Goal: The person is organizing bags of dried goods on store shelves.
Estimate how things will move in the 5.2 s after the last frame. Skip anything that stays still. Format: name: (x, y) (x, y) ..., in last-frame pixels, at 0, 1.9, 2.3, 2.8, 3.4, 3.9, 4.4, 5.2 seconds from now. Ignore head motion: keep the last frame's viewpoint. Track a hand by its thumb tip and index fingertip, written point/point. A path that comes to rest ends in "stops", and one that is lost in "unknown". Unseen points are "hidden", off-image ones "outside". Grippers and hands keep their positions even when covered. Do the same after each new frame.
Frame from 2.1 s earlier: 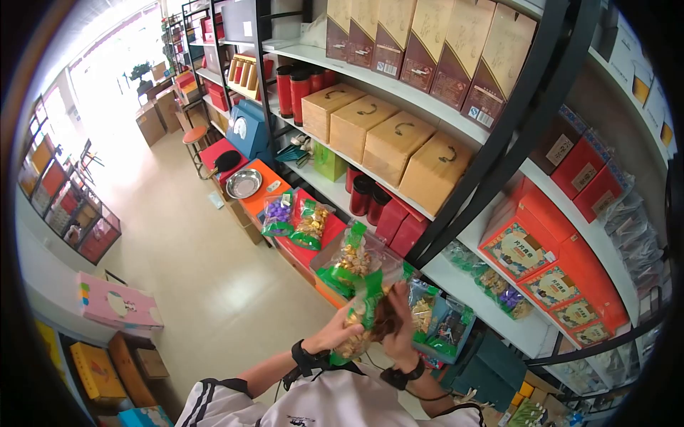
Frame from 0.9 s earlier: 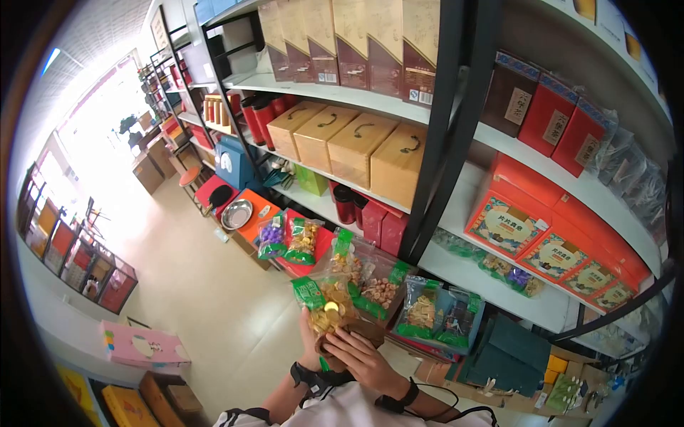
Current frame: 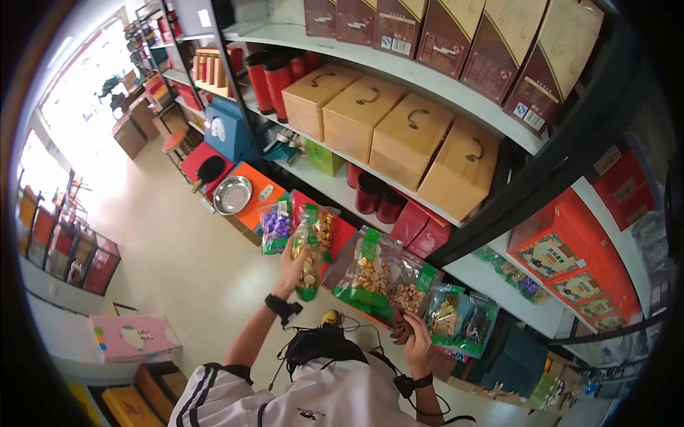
brown cleaning cloth: (402, 327) hidden (534, 300) (520, 329) (481, 348) (469, 372) (519, 364) (520, 384)
green-trimmed bag of gold-wrapped pieces: (307, 256) hidden hidden (539, 283) stops
green-trimmed bag of dark packets: (476, 323) (476, 323) (476, 323) (476, 323) (481, 318) (438, 350) (499, 361) (456, 380)

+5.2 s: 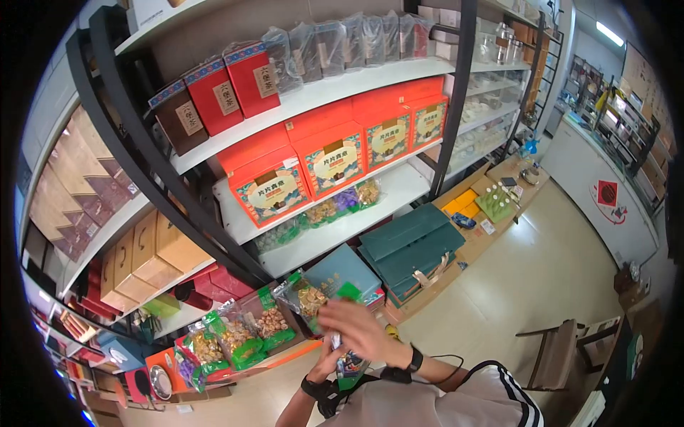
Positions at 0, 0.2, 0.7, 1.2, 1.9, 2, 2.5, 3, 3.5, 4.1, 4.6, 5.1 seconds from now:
brown cleaning cloth: (333, 318) (336, 312) (347, 354) (370, 352) (342, 319) (329, 314) (378, 301) (439, 239) (410, 183) (423, 194) (435, 205) (435, 287)
green-trimmed bag of dark packets: (348, 347) (339, 352) (307, 334) (316, 324) (339, 336) (338, 342) (322, 303) (422, 216) (400, 181) hidden hidden (396, 186)
green-trimmed bag of gold squares: (308, 300) (308, 300) (308, 300) (308, 300) (308, 300) (308, 300) (308, 300) (308, 300) (308, 300) (308, 300) (321, 306) (324, 310)
left hand: (345, 346)/(341, 326) (328, 345)/(328, 325) (296, 335)/(264, 328) (314, 343)/(312, 322) (355, 358)/(315, 324) (356, 355)/(319, 320) (327, 310)/(318, 294) (429, 233)/(407, 192) (361, 241)/(348, 219) (282, 359)/(282, 360) (322, 304)/(301, 313) (322, 308)/(319, 311)
right hand: (347, 326)/(330, 311) (343, 336)/(327, 319) (336, 366)/(333, 327) (359, 325)/(348, 325) (338, 308)/(328, 295) (332, 318)/(320, 300) (381, 316)/(373, 290) (424, 228)/(425, 202) (399, 172)/(411, 158) (392, 174)/(395, 176) (432, 195)/(430, 187) (441, 266)/(427, 271)

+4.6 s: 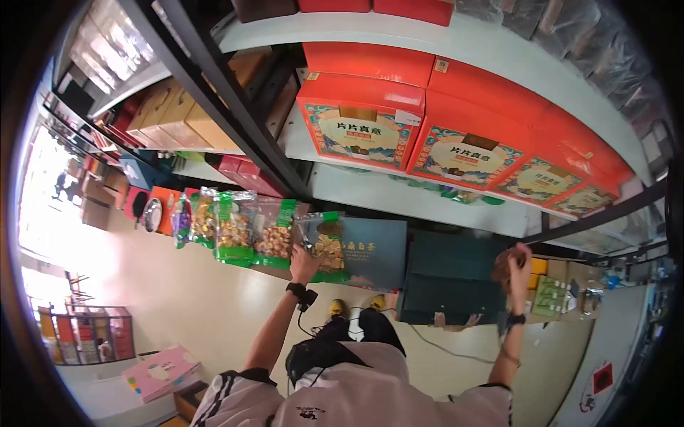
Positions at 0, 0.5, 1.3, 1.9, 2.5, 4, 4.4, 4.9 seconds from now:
brown cleaning cloth: (504, 267) (421, 350) (311, 338) (268, 355) (330, 361) (471, 346) (502, 320) (485, 328)
green-trimmed bag of gold squares: (326, 249) (325, 254) (280, 263) (286, 295) (325, 328) (467, 305) (439, 342) (450, 287)
left hand: (326, 253)/(302, 244) (322, 257)/(319, 255) (256, 296)/(259, 265) (254, 327)/(267, 304) (310, 357)/(319, 324) (455, 328)/(460, 296) (448, 350)/(459, 330) (464, 292)/(468, 269)
right hand: (511, 255)/(518, 245) (444, 341)/(431, 331) (311, 337)/(332, 318) (278, 369)/(261, 351) (323, 371)/(325, 361) (475, 365)/(479, 345) (506, 328)/(516, 307) (491, 337)/(498, 318)

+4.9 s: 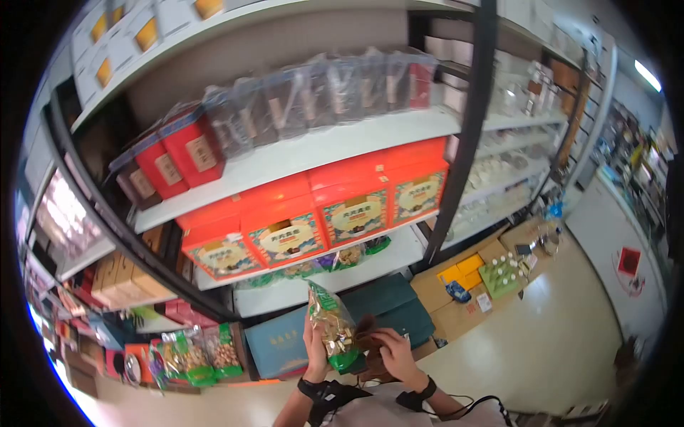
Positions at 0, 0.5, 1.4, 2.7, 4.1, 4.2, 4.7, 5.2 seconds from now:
brown cleaning cloth: (370, 342) hidden hidden (459, 303) (248, 390) (237, 392) (230, 384) (226, 394)
green-trimmed bag of gold squares: (333, 329) (431, 302) hidden hidden (397, 238) stops
green-trimmed bag of copper-wrapped balls: (223, 352) (223, 352) (223, 352) (223, 352) (240, 377) (241, 376) (262, 385) (270, 394)
left hand: (323, 324)/(325, 309) (389, 323)/(395, 303) (351, 341)/(364, 343) (250, 388)/(247, 388) (212, 379)/(233, 367) (215, 378)/(239, 369) (245, 390)/(261, 388) (251, 407)/(264, 399)
right hand: (382, 346)/(376, 330) (430, 307)/(430, 299) (401, 219)/(403, 219) (457, 287)/(462, 281) (256, 402)/(254, 378) (243, 406)/(236, 385) (245, 407)/(234, 392) (238, 410)/(225, 397)

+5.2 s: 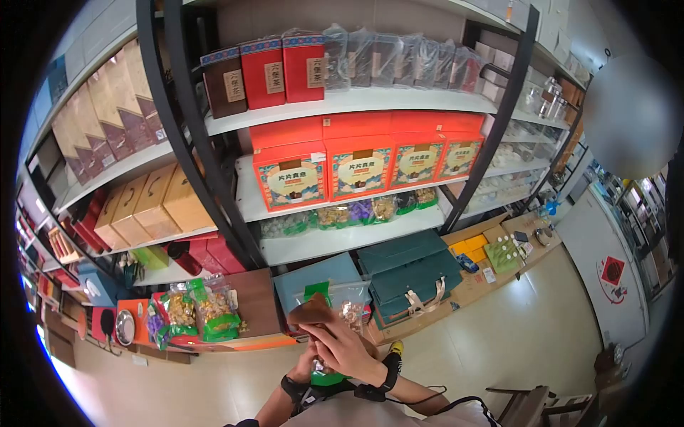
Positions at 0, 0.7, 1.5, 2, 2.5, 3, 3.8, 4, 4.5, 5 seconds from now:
brown cleaning cloth: (312, 314) (335, 325) (387, 330) (352, 303) (350, 290) (378, 359) hidden hidden hidden (430, 221)
green-trimmed bag of copper-wrapped balls: (338, 326) (317, 313) (333, 321) (337, 338) (347, 349) (379, 301) (460, 245) (464, 200) (437, 192) (435, 202)
left hand: (317, 343)/(329, 334) (306, 323)/(319, 310) (318, 315)/(353, 310) (337, 329)/(349, 317) (335, 333)/(349, 328) (378, 310)/(351, 282) (447, 259)/(440, 246) (436, 243)/(429, 230) (403, 288)/(393, 283) (389, 303)/(384, 297)
right hand: (324, 336)/(311, 318) (333, 354)/(332, 333) (380, 328)/(385, 322) (349, 334)/(348, 306) (360, 312)/(353, 292) (375, 334)/(374, 317) (465, 244)/(462, 241) (466, 204)/(464, 202) (440, 185)/(442, 188) (427, 207)/(431, 212)

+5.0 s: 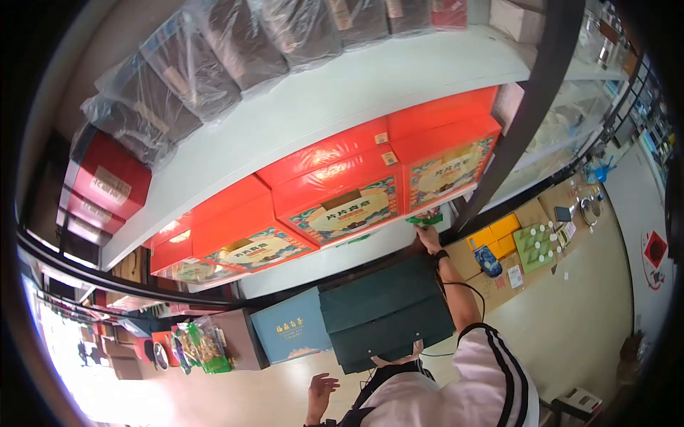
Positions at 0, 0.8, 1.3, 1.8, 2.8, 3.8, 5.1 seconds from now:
brown cleaning cloth: (421, 240) (467, 258) (462, 364) outside outside outside (244, 420)
green-trimmed bag of round gold pieces: (211, 347) (211, 347) (226, 356) (220, 357) (199, 396) (250, 388) (273, 386)
left hand: (330, 381)/(327, 373) (291, 400)/(293, 395) (220, 361)/(211, 366) (214, 366)/(221, 359) (200, 420)/(198, 401) (238, 414)/(243, 401) (248, 409)/(264, 395)
right hand: (416, 223)/(425, 223) (457, 233)/(455, 241) (467, 350)/(463, 346) outside/(338, 419) outside/(244, 426) outside outside/(242, 426)

